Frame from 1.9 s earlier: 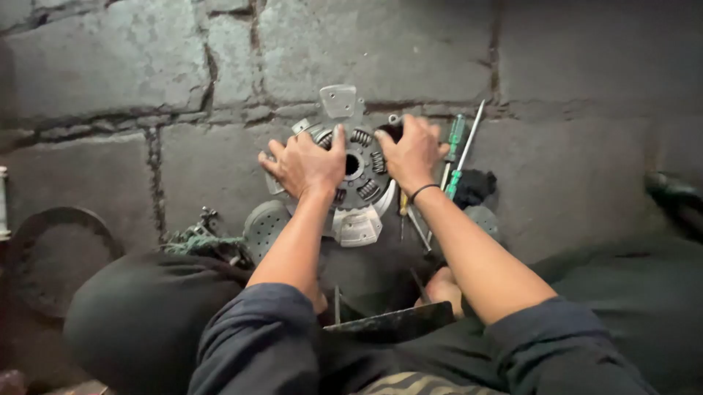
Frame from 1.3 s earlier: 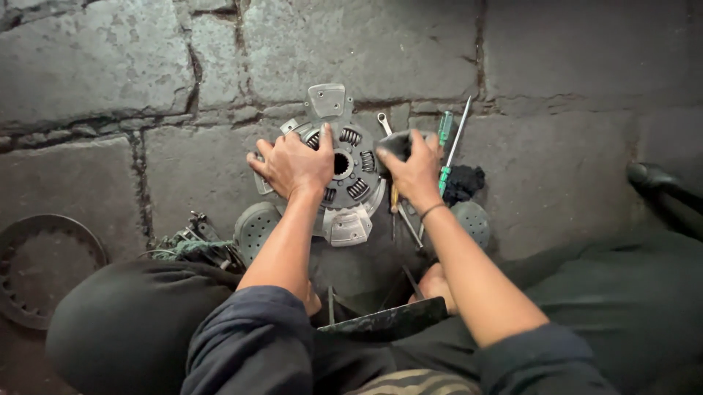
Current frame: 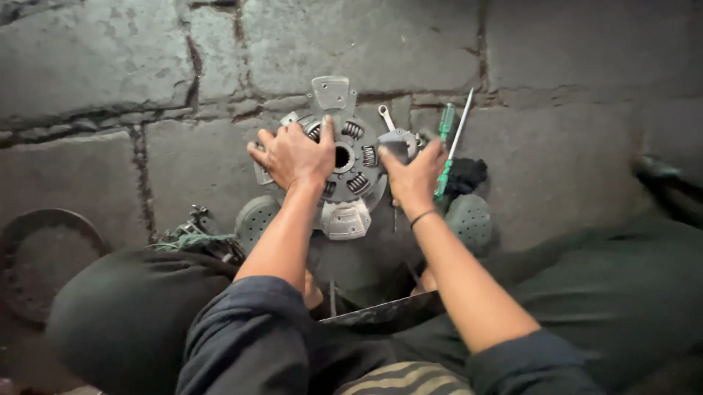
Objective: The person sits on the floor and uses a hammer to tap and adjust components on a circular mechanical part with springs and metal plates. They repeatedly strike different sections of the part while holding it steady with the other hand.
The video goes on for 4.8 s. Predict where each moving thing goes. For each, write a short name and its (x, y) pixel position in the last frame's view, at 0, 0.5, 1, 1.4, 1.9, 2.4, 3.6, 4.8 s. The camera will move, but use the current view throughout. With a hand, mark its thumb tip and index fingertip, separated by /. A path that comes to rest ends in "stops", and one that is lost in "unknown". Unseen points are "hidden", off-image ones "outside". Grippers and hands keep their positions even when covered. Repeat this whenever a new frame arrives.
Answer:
dark folded piece of sandpaper: (394, 149) (393, 136) (391, 150) (392, 148) (398, 154) (401, 142) (374, 135) (389, 118)
left hand: (330, 121)/(297, 132) (330, 117)/(294, 127) (324, 115)/(291, 125) (359, 146)/(302, 109) (355, 146)/(307, 112) (350, 142)/(291, 132) (341, 147)/(300, 153) (336, 150)/(294, 155)
right hand: (381, 150)/(430, 132) (378, 140)/(426, 142) (377, 150)/(433, 142) (379, 153)/(432, 146) (383, 151)/(408, 157) (380, 140)/(393, 142) (381, 156)/(370, 139) (385, 150)/(370, 134)

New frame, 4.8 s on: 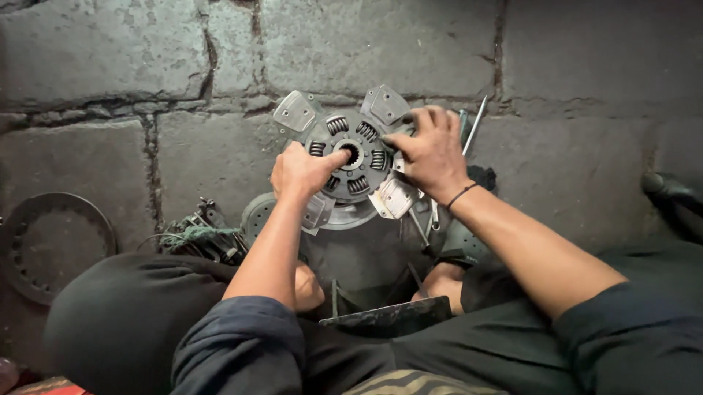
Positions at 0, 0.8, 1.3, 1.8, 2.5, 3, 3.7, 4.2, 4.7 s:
right hand: (396, 159)/(382, 143) (399, 158)/(388, 137) (395, 157)/(381, 140) (409, 142)/(405, 131) (391, 139)/(403, 134) (388, 144)/(396, 137) (386, 142)/(390, 139) (387, 138)/(394, 137) (381, 134)/(391, 132)

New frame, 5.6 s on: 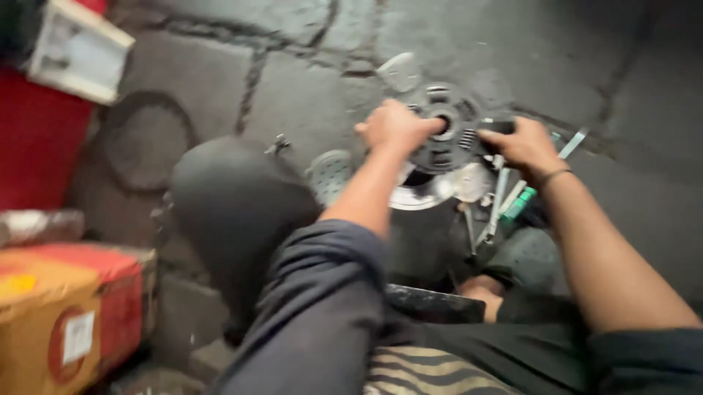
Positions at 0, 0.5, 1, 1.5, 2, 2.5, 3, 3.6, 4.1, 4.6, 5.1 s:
four-paddle clutch disc with springs: (438, 125) (549, 163) (520, 141) (467, 101) (384, 76) (383, 71) (358, 116) (359, 129) (363, 128) (361, 131) (359, 134)
dark folded piece of sandpaper: (500, 128) (600, 197) (559, 156) (516, 114) (441, 82) (442, 83) (433, 102) (383, 157) (393, 163) (386, 160) (388, 161)
left hand: (442, 125)/(398, 117) (554, 144)/(504, 122) (541, 150)/(501, 136) (462, 113)/(445, 105) (348, 46)/(307, 48) (378, 73)/(343, 75) (358, 114)/(313, 114) (359, 125)/(314, 127) stops
right hand: (480, 136)/(485, 138) (580, 196)/(594, 202) (544, 166)/(548, 170) (500, 122)/(511, 117) (427, 91)/(445, 81) (426, 88)/(445, 82) (418, 108)/(434, 101) (383, 174)/(379, 150) (390, 176)/(383, 154) stops

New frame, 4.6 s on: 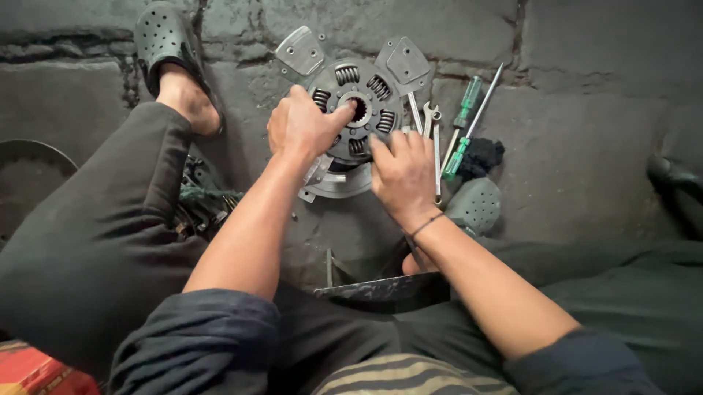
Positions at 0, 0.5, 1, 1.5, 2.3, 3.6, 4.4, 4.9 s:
four-paddle clutch disc with springs: (355, 110) (352, 113) (349, 111) (342, 106) (344, 106) (334, 103) (331, 112) (331, 112)
dark folded piece of sandpaper: (381, 143) (384, 144) (382, 141) (387, 128) (400, 120) (428, 102) hidden hidden
left hand: (354, 107)/(305, 106) (353, 108)/(304, 107) (348, 106)/(299, 112) (342, 101)/(293, 115) (343, 106)/(294, 117) (339, 129)/(325, 153) (328, 117)/(278, 97) (328, 117)/(275, 93)
right hand: (379, 162)/(373, 137) (383, 159)/(377, 138) (381, 152)/(373, 133) (389, 145)/(373, 125) (391, 145)/(381, 129) (430, 101)/(425, 99) (411, 146)/(403, 77) (411, 145)/(410, 73)

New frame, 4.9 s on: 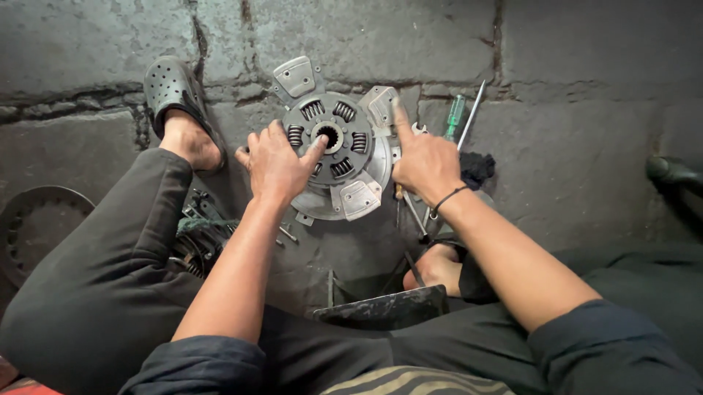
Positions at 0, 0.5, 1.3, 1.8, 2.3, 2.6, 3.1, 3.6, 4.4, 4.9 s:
four-paddle clutch disc with springs: (327, 137) (327, 137) (325, 134) (324, 133) (325, 132) (320, 133) (317, 126) (317, 128) stops
left hand: (325, 142)/(274, 124) (326, 140)/(275, 122) (325, 137)/(276, 126) (324, 137)/(275, 148) (320, 133)/(275, 148) (315, 138)/(290, 168) stops
right hand: (407, 163)/(399, 95) (400, 168)/(381, 107) (387, 166)/(359, 117) (398, 177)/(357, 139) (403, 184)/(362, 141) (407, 196)/(383, 137) (394, 185)/(381, 123) (386, 188)/(383, 121) (386, 186)/(383, 119) (392, 164)/(390, 115)

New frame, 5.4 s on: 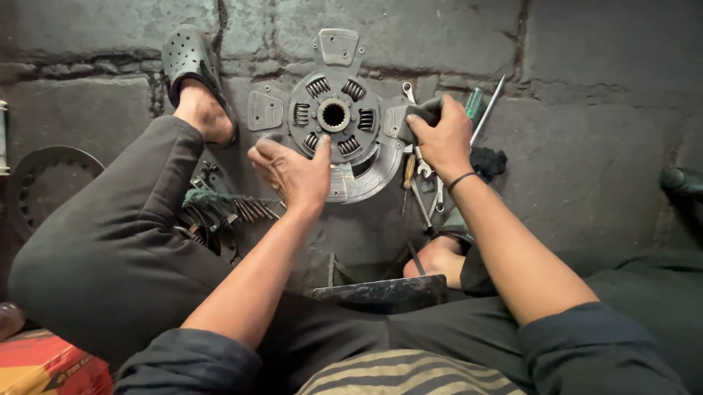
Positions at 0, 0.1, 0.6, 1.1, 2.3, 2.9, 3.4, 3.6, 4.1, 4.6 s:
dark folded piece of sandpaper: (424, 113) (423, 114) (411, 118) (427, 108) (424, 119) (418, 122) (434, 109) (423, 115) (406, 119) (411, 120)
left hand: (327, 137)/(276, 143) (334, 126)/(278, 116) (347, 93)/(293, 76) (339, 100)/(296, 80) (340, 100)/(296, 83) (343, 104)/(301, 87) (341, 105)/(298, 89) (341, 105)/(296, 87) (341, 99)/(293, 79) (345, 100)/(295, 80)
right hand: (411, 119)/(428, 114) (408, 121)/(427, 114) (396, 124)/(424, 111) (397, 114)/(429, 110) (402, 119)/(433, 111) (401, 116)/(432, 109) (406, 114)/(438, 109) (401, 120)/(431, 110) (393, 122)/(419, 111) (399, 122)/(427, 108)

